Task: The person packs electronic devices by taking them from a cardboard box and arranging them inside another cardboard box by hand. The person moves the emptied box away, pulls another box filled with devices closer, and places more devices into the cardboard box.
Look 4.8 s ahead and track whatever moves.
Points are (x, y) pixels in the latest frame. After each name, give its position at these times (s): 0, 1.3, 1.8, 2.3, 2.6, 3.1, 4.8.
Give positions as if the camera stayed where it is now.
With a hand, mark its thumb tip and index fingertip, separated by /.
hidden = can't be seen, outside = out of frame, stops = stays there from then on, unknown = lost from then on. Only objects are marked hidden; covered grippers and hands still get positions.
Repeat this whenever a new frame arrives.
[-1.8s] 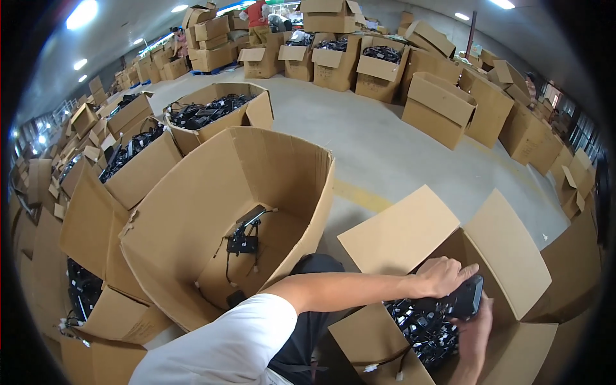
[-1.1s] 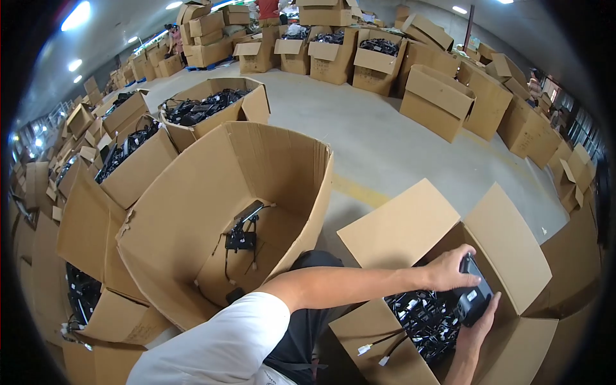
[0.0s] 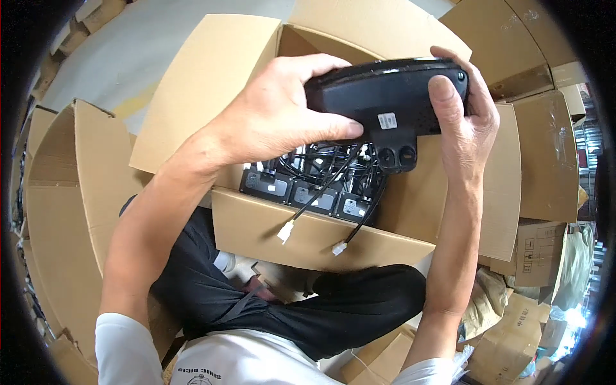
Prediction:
large black display device with cables: (387, 99) (386, 140) (394, 142) stops
black display device with cables: (148, 301) (148, 301) (148, 301) (148, 301) (148, 301) (141, 291) (63, 239)
black display device with cables: (116, 240) (116, 240) (116, 240) (116, 240) (116, 240) (116, 240) (93, 222)
left hand: (354, 139)/(356, 88) (391, 139)/(369, 139) (278, 84)/(275, 64) (135, 238)/(129, 233) (128, 250)/(126, 255) (184, 263)/(175, 257) (102, 216)/(105, 221)
right hand: (427, 79)/(436, 60) (367, 202)/(377, 185) (368, 202)/(375, 191) (396, 200)/(398, 192) (408, 190)/(412, 187) (426, 185)/(427, 186) (403, 196)/(409, 197)

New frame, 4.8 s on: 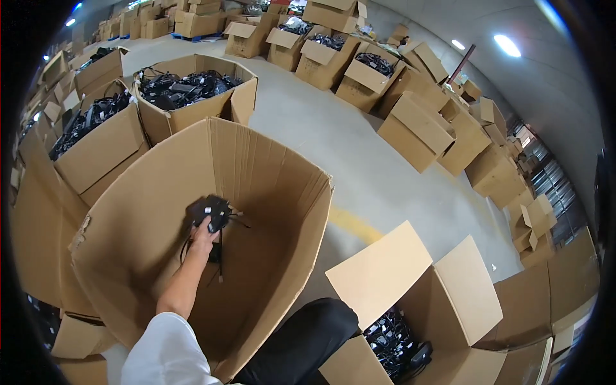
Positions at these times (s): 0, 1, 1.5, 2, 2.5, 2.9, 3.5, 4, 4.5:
black display device with cables: (209, 212) (468, 327) (435, 351) (443, 331) (434, 342) (436, 340) (421, 346) (426, 361) (429, 314)
black display device with cables: (200, 212) (482, 335) (447, 362) (455, 327) (444, 338) (445, 336) (428, 342) (433, 358) (433, 311)
left hand: (207, 218)/(201, 220) (472, 315)/(477, 301) (442, 348)/(451, 336) (455, 322)/(451, 317) (453, 324)/(450, 297) (449, 317)/(435, 313) (429, 323)/(420, 332) (426, 367)/(421, 357) (435, 323)/(428, 323)
right hand: outside (495, 345)/(488, 336) (455, 363)/(460, 359) (458, 350)/(457, 339) (460, 349)/(454, 345) (459, 347)/(455, 341) (454, 346)/(444, 345) (460, 356)/(448, 352) (449, 351)/(449, 347)

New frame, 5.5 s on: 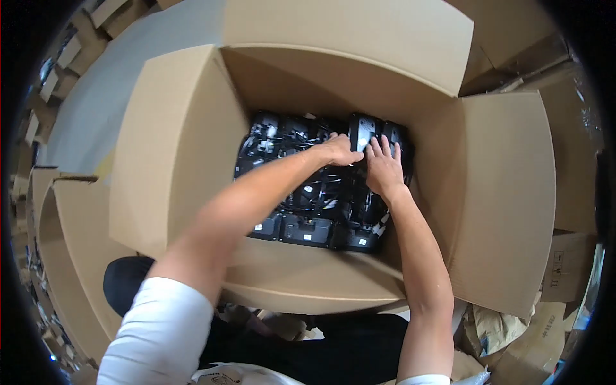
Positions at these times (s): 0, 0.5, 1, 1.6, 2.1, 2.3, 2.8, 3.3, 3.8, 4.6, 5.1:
black display device with cables: (365, 135) (382, 140) (369, 140) stops
pair of black display devices with cables: (111, 279) (111, 279) (135, 252) (146, 262) hidden hidden (201, 363) (320, 274) (309, 269) (252, 286) (264, 291)
left hand: (364, 159)/(344, 144) (37, 209)/(43, 203) (137, 258)/(136, 261) (140, 255)/(142, 253) unknown
right hand: (374, 168)/(370, 145) (397, 174)/(390, 150) (386, 226)/(391, 208) (347, 213)/(350, 196) (119, 295)/(97, 255) unknown

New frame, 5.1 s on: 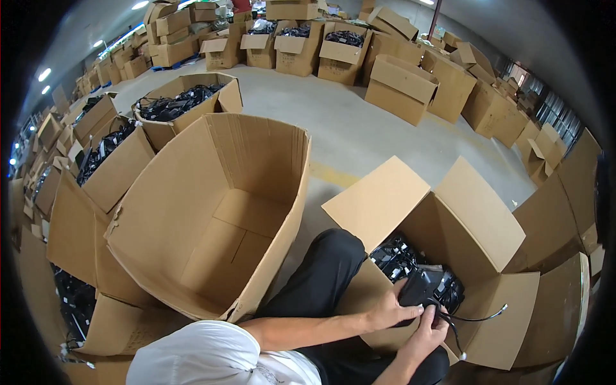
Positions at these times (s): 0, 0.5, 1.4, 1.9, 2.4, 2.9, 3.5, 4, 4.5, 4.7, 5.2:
pair of black display devices with cables: (419, 291) (437, 319) (447, 246) (423, 261) (424, 264) (420, 263) (420, 263) (420, 263) hidden hidden hidden
large worn flapless cardboard box: (212, 214) (212, 214) (212, 214) (212, 214) (212, 214) (212, 214) (232, 209) (218, 221) (211, 202) (197, 177) (195, 46)
left hand: (421, 310)/(419, 284) (434, 304)/(436, 294) (450, 247)/(445, 248) (422, 264)/(419, 265) (428, 253)/(422, 237) (210, 198)/(206, 194) (257, 281)/(248, 281) (227, 293)/(218, 294) (215, 259)/(213, 262) (187, 249)/(184, 253) (120, 10)/(104, 27)
right hand: (435, 307)/(437, 306) (458, 314)/(474, 299) (450, 277)/(450, 275) (429, 276)/(431, 270) (424, 282)/(425, 276) (410, 253)/(414, 237) (424, 351)/(427, 345) (423, 363)/(427, 358) outside (408, 365)/(400, 359) (366, 290)/(358, 296)

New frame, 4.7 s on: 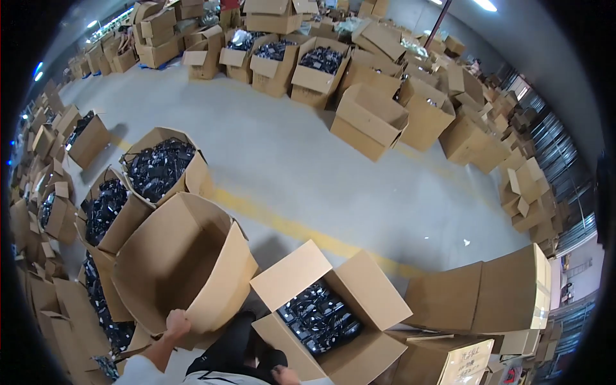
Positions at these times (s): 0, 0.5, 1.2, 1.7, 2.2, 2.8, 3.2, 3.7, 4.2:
large worn flapless cardboard box: (183, 265) (165, 234) (248, 200) (266, 158) (302, 115) (338, 63) (341, 22) (334, 37) (330, 36)
left hand: (187, 318)/(185, 317) (160, 324)/(154, 320) (139, 256)/(142, 255) (188, 175)/(194, 174) (262, 99)/(264, 98) (317, 36)/(318, 37) (320, 14)/(321, 14) (321, 17)/(324, 13) (288, 73)/(288, 68)
right hand: (272, 371)/(273, 367) (252, 340)/(253, 338) (226, 275)/(222, 275) (253, 220)/(246, 219) (298, 159)/(295, 159) (339, 83)/(337, 83) (344, 42)/(340, 44) (356, 122)/(355, 121) (350, 121)/(346, 120)

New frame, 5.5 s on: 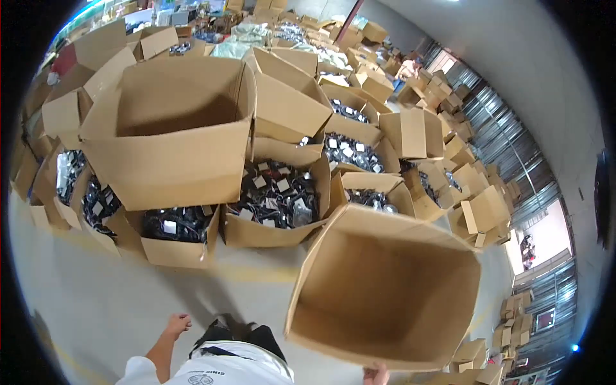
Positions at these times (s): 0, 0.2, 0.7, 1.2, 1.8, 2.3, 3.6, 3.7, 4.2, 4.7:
empty cardboard box with folded-down flaps: (385, 287) (394, 220) hidden hidden hidden hidden hidden hidden hidden hidden
left hand: (190, 319)/(191, 321) (179, 314)/(183, 317) outside outside outside outside outside outside outside unknown
right hand: (379, 360)/(372, 360) (395, 294)/(393, 290) (380, 166)/(377, 166) (274, 167)/(274, 168) (147, 317)/(150, 316) outside outside outside outside outside

